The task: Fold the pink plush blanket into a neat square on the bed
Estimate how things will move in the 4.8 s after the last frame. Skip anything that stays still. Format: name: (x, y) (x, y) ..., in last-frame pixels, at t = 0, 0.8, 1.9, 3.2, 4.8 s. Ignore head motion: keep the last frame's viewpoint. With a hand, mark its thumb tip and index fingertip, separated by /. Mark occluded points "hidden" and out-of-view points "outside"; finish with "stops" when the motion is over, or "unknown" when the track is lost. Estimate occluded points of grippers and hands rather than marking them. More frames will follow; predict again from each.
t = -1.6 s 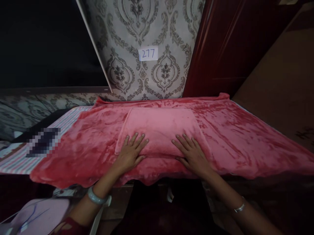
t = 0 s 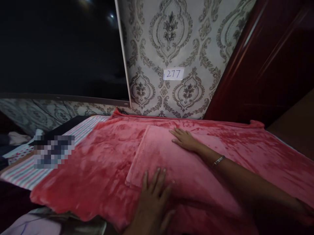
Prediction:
folded pink plush blanket: (179, 163) (179, 163) (179, 163) (185, 163) (180, 172)
left hand: (167, 206)/(175, 182) (158, 196)/(163, 175) (197, 206)/(208, 186) (135, 178)/(143, 164) (147, 129)/(145, 127)
right hand: (170, 141)/(168, 132) (150, 139)/(148, 131) (198, 141)/(196, 133) (238, 207)/(227, 184) (215, 141)/(212, 139)

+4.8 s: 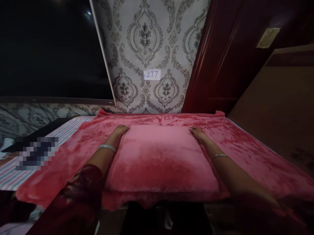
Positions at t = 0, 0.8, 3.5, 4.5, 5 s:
folded pink plush blanket: (161, 157) (160, 160) (169, 127) (161, 156) (160, 154)
left hand: (132, 124)/(129, 123) (149, 140)/(146, 130) (108, 124)/(105, 116) (114, 163)/(111, 169) (130, 153)/(128, 142)
right hand: (187, 128)/(186, 128) (179, 136)/(179, 130) (215, 131)/(214, 129) (204, 174)/(206, 174) (196, 163)/(196, 150)

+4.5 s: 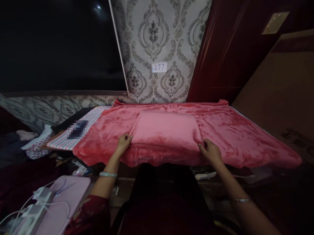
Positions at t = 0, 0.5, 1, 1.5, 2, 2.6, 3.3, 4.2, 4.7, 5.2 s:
left hand: (132, 136)/(129, 140) (143, 129)/(140, 122) unknown
right hand: (198, 144)/(200, 145) (192, 135)/(194, 128) (178, 137)/(182, 129) (178, 138)/(182, 129) (177, 134)/(176, 127) (164, 121)/(163, 116) (150, 126)/(147, 120) (143, 126)/(140, 120) (143, 122)/(141, 116) (179, 120)/(179, 116)

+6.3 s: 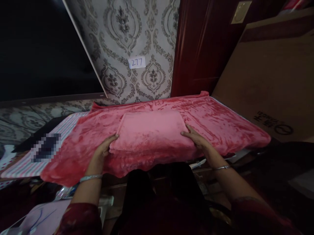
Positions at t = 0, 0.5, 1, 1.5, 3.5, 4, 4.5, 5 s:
folded pink plush blanket: (152, 131) (150, 108) (168, 135) (168, 139) hidden outside hidden hidden
left hand: (121, 137)/(121, 134) (110, 107)/(108, 99) (147, 148)/(143, 140) (156, 154)/(151, 147) outside outside outside unknown
right hand: (180, 132)/(182, 123) (188, 92)/(184, 83) (214, 128)/(212, 128) (195, 140)/(185, 141) unknown

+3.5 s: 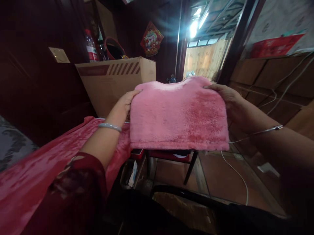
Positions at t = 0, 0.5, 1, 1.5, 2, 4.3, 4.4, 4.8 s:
folded pink plush blanket: (179, 116) (180, 125) (182, 125) (182, 127) (182, 127) hidden hidden hidden
large coral-red plush blanket: (34, 176) (34, 176) (34, 176) (34, 176) (34, 176) outside outside outside
left hand: (146, 91)/(147, 92) (155, 102)/(154, 105) (156, 104)/(155, 103) (178, 113)/(174, 98) (177, 125)/(175, 106) unknown

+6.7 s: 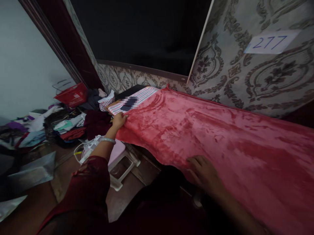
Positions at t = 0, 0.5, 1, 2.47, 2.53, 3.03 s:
large coral-red plush blanket: (235, 147) (259, 159) (245, 153) (221, 133) stops
left hand: (126, 115)/(124, 117) (129, 114)/(126, 116) (146, 100)/(144, 100) (202, 113)/(200, 108) (204, 114)/(202, 109) (210, 121)/(209, 116)
right hand: (190, 167)/(186, 163) (188, 163)/(187, 166) (201, 156)/(195, 157) (203, 152)/(198, 149) (210, 153)/(205, 149) outside

